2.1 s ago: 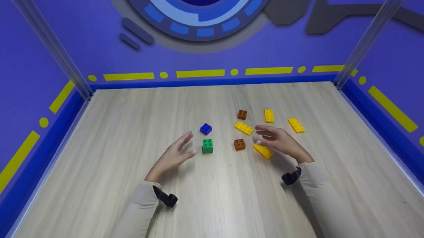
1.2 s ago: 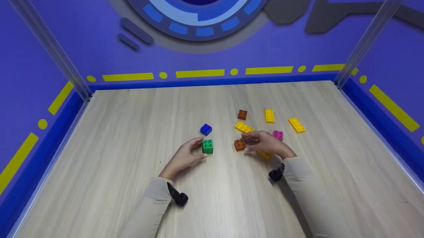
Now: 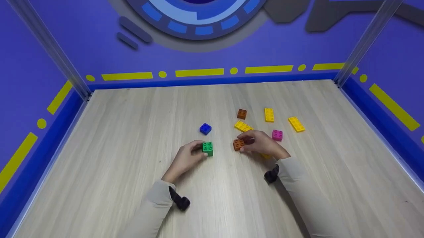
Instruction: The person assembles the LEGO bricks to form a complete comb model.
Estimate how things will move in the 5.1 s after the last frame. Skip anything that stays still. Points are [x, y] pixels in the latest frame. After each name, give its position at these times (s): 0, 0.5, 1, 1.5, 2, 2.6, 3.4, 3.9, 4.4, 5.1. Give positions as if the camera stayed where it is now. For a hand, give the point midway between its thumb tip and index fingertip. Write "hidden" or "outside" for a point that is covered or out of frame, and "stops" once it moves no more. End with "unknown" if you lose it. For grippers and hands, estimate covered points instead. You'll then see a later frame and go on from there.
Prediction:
green square brick: [208, 149] [207, 151] [206, 155] [206, 158] [203, 160] [205, 164] stops
brown square brick: [238, 144] [237, 144] [230, 146] [218, 150] [209, 154] [205, 155] stops
left hand: [208, 151] [208, 153] [206, 157] stops
right hand: [240, 146] [239, 147] [231, 149] [220, 153] [211, 157] [206, 158] stops

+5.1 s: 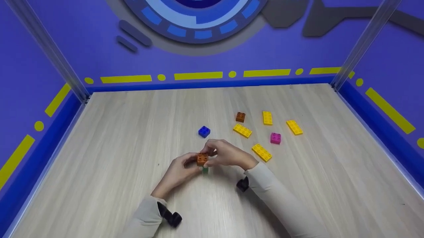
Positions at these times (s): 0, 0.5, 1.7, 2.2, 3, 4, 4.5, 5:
right hand: [207, 162] [205, 162] [216, 153] [229, 142] [243, 133] [244, 135] stops

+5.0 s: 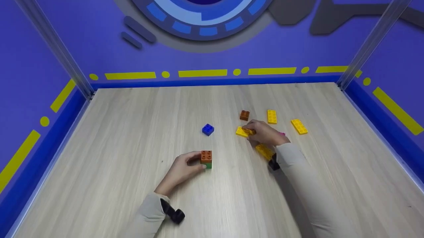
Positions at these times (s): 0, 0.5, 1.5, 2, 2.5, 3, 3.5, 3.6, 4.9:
yellow rectangular plate: [245, 132] [242, 135] [234, 138] [229, 141] [224, 144] [220, 147] [215, 151] [214, 151] [212, 153]
right hand: [246, 136] [244, 139] [235, 143] [231, 145] [227, 149] [222, 152] [218, 155] [217, 156] [214, 158]

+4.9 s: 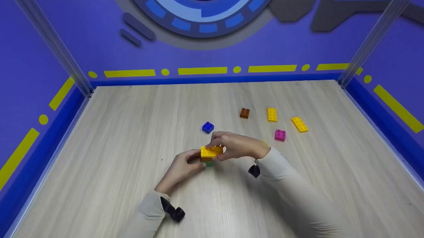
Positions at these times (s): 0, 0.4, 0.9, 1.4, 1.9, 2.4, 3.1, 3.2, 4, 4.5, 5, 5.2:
right hand: [214, 156] [214, 156] [214, 157] [215, 157] [214, 156] [215, 156] [218, 153] [220, 152] [238, 137] [253, 132] [266, 131] [271, 131]

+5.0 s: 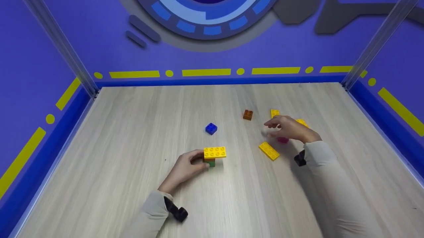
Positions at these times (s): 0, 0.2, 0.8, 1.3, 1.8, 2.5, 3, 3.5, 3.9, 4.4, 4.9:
pink square brick: [283, 139] [283, 139] [283, 139] [282, 137] [281, 137] [275, 137] [266, 136] [254, 135] [245, 136] [238, 136] [228, 140]
right hand: [269, 133] [274, 133] [281, 138] [282, 140] [281, 139] [276, 139] [267, 138] [255, 138] [246, 138] [238, 140] [230, 142]

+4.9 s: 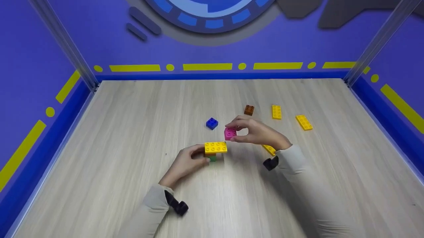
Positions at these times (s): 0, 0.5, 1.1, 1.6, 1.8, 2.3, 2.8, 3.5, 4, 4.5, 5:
pink square brick: [230, 134] [222, 137] [215, 141] [212, 143] stops
right hand: [230, 137] [223, 141] [215, 145] [213, 147] stops

